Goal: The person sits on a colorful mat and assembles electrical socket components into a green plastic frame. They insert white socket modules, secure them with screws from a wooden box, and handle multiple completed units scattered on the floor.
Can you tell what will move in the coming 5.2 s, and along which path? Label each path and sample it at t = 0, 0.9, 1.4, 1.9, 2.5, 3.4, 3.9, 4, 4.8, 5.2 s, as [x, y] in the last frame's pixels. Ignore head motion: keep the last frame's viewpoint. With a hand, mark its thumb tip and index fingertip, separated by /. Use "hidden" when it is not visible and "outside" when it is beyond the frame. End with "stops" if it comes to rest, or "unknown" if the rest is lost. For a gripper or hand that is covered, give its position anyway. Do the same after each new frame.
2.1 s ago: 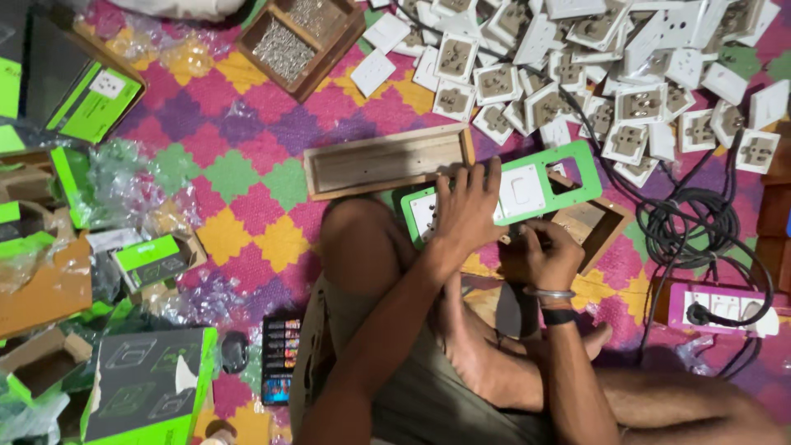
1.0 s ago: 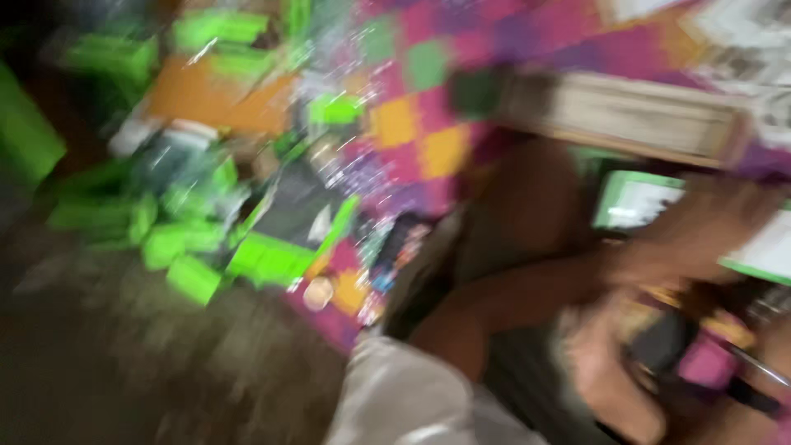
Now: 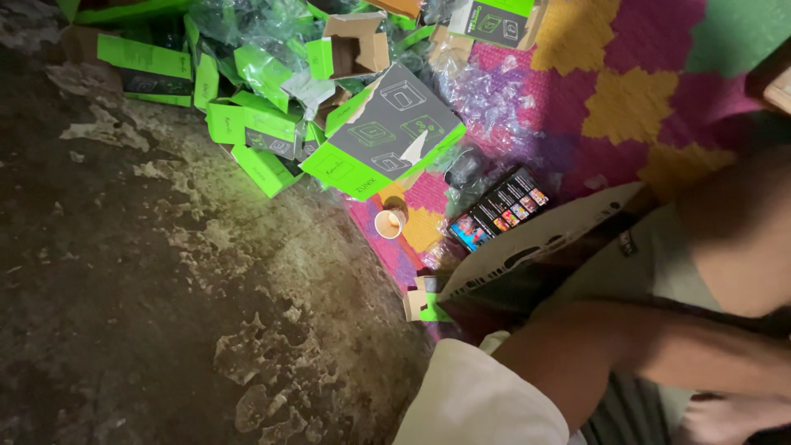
left hand: [751, 272]/outside [754, 272]/outside [786, 273]/outside unknown
right hand: [744, 343]/[744, 346] [744, 348]/[746, 347] [749, 342]/[751, 340] outside outside outside outside outside outside outside

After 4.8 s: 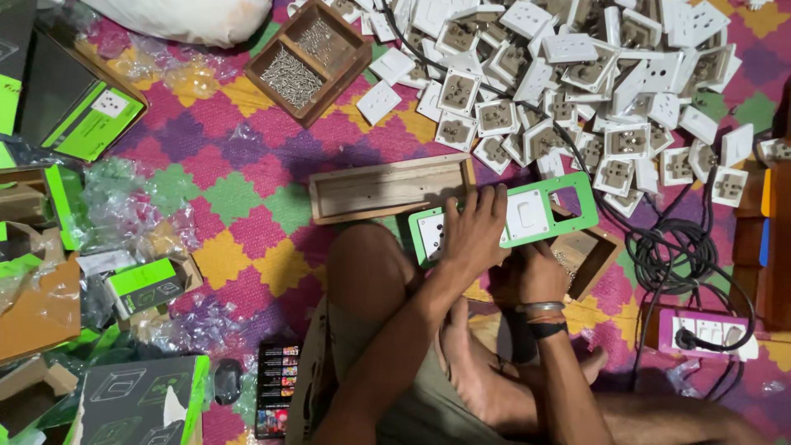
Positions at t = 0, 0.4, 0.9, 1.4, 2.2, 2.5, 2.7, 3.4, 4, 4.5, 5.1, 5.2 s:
green faceplate with white socket and switches: [504, 220] [503, 220] [507, 224] [501, 218] [524, 228] [522, 228] [522, 227] [514, 226] [530, 227] [532, 248] [551, 248] [557, 250]
left hand: [502, 244]/[499, 186] [499, 244]/[501, 185] [496, 248]/[508, 190] [503, 243]/[496, 183] [517, 257]/[527, 194] [508, 253]/[530, 190] [507, 253]/[531, 189] [507, 260]/[526, 190] [532, 274]/[527, 200] [522, 234]/[520, 227] [543, 265]/[557, 222] [547, 296]/[589, 251]
right hand: [518, 257]/[519, 248] [537, 258]/[536, 250] [525, 247]/[526, 247] [521, 253]/[526, 247] [546, 220]/[544, 217] [542, 213]/[546, 208] [541, 212]/[546, 208] [532, 212]/[537, 212] [576, 247]/[557, 265] [578, 254]/[555, 264] [588, 249]/[564, 261] [591, 250]/[569, 263]

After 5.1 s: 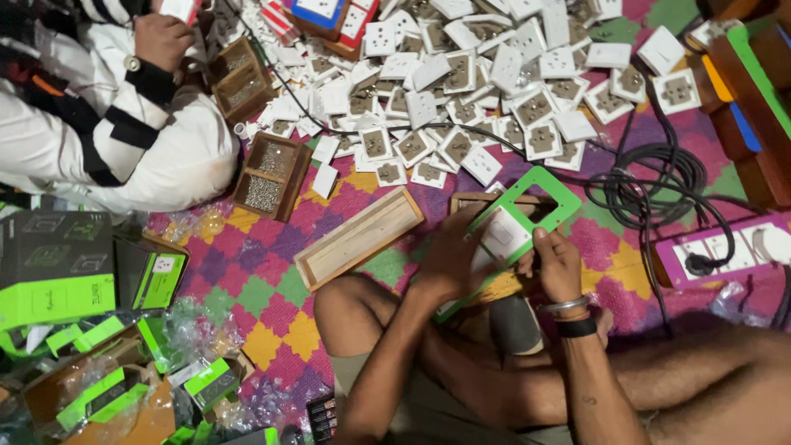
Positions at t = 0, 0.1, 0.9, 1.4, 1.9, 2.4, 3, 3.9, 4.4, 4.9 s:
green faceplate with white socket and switches: [501, 244] [501, 243] [462, 257] [466, 261] [468, 262] [460, 265] [455, 263] [469, 273] [476, 275] [476, 275]
left hand: [497, 262]/[489, 219] [506, 289]/[516, 235] [431, 274]/[466, 235] [449, 273]/[487, 251] [454, 275]/[486, 255] [437, 263]/[482, 244] [433, 256]/[476, 235] [468, 276]/[477, 235] [473, 283]/[486, 236] [473, 283]/[484, 234]
right hand: [539, 230]/[525, 249] [541, 231]/[529, 250] [501, 263]/[508, 243] [515, 240]/[509, 240] [504, 236]/[500, 242] [499, 239]/[498, 234] [520, 240]/[509, 237] [515, 235]/[515, 229] [508, 241]/[505, 237] [503, 237]/[502, 234]

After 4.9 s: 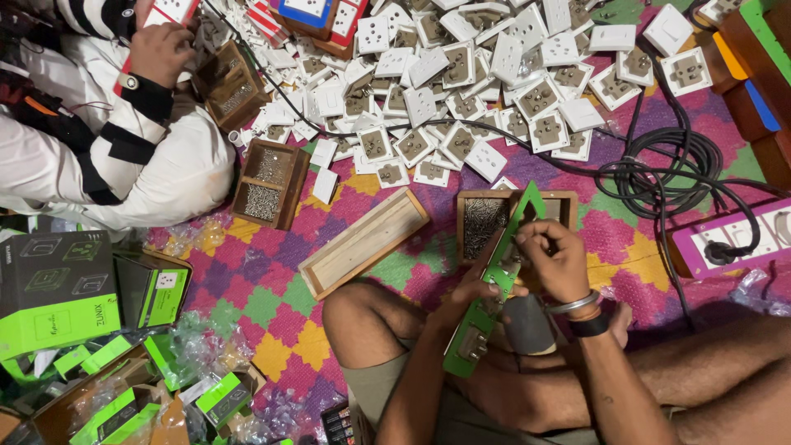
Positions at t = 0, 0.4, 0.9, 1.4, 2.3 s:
green faceplate with white socket and switches: [496, 279] [498, 285] [500, 284] [501, 285] [482, 249]
left hand: [494, 289]/[501, 236] [498, 296]/[504, 237] [496, 299]/[507, 239] [501, 301]/[514, 242] [446, 265]/[476, 257]
right hand: [522, 237]/[521, 234] [528, 232]/[529, 234] [531, 233]/[538, 236] [531, 230]/[538, 224] [557, 229]/[558, 227]

